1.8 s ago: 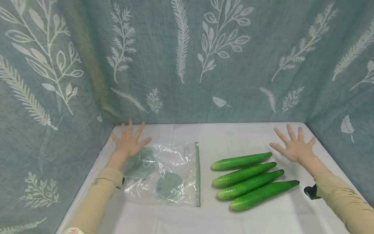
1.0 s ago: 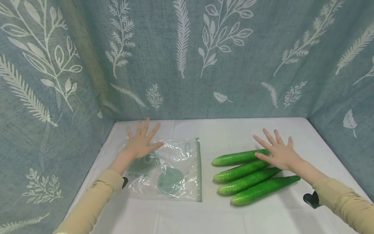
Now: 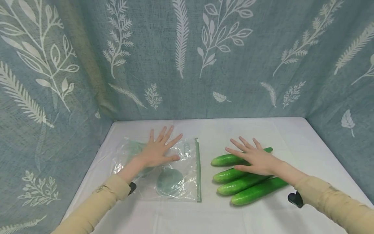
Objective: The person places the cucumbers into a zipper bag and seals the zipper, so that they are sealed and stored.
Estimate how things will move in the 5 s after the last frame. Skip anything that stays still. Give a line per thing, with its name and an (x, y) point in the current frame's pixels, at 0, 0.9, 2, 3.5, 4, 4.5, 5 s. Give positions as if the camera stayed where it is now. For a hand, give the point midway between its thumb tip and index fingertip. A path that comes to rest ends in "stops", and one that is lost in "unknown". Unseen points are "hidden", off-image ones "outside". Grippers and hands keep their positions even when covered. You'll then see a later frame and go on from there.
left hand: (174, 145) (188, 162) (190, 171) (180, 161) stops
right hand: (221, 157) (200, 173) (195, 181) (193, 184) (193, 184) (193, 182) (192, 178)

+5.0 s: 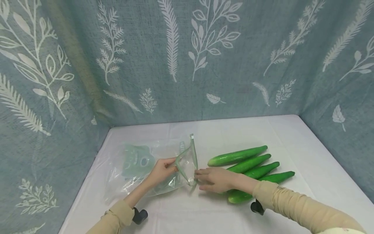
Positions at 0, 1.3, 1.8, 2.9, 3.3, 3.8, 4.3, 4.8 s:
right hand: (189, 179) (226, 152) (242, 142) (255, 144) (254, 145) (255, 150) (255, 148) (258, 146)

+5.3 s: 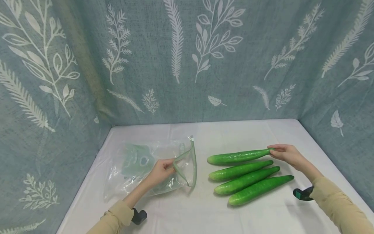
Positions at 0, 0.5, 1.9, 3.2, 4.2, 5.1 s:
green cucumber: (238, 157) (238, 157) (223, 161) (208, 170) (197, 174) (189, 176)
right hand: (259, 148) (260, 149) (245, 153) (228, 160) (218, 166) (208, 171)

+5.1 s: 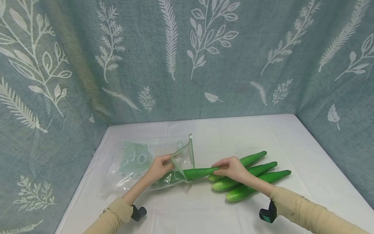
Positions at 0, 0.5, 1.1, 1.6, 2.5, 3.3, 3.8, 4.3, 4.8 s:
green cucumber: (186, 174) (179, 174) (170, 177) (163, 177) stops
right hand: (205, 169) (198, 169) (190, 174) (183, 175) (183, 174) (191, 171) (196, 170) (205, 163) (219, 155)

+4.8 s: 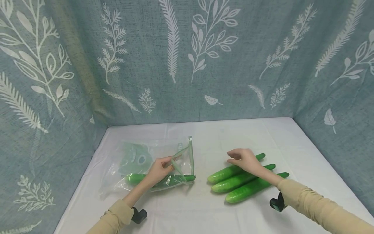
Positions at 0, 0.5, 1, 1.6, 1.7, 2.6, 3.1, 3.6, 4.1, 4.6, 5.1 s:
green cucumber: (234, 170) (234, 170) (234, 170) (234, 170) (234, 170) (234, 170) (234, 170) (235, 170) (235, 171) (236, 168) (234, 158)
right hand: (219, 156) (235, 148) (247, 145) (253, 146) (253, 146) (250, 152) (249, 154) (250, 154) (253, 155) (255, 151) (253, 147)

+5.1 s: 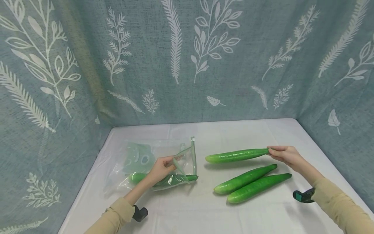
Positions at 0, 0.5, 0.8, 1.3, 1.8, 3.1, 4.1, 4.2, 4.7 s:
green cucumber: (237, 155) (233, 157) (229, 158) (221, 162) (210, 165) (187, 169) (174, 168) (172, 168) (168, 169)
right hand: (256, 147) (254, 150) (249, 150) (243, 152) (233, 154) (210, 166) (195, 165) (193, 166) (190, 168)

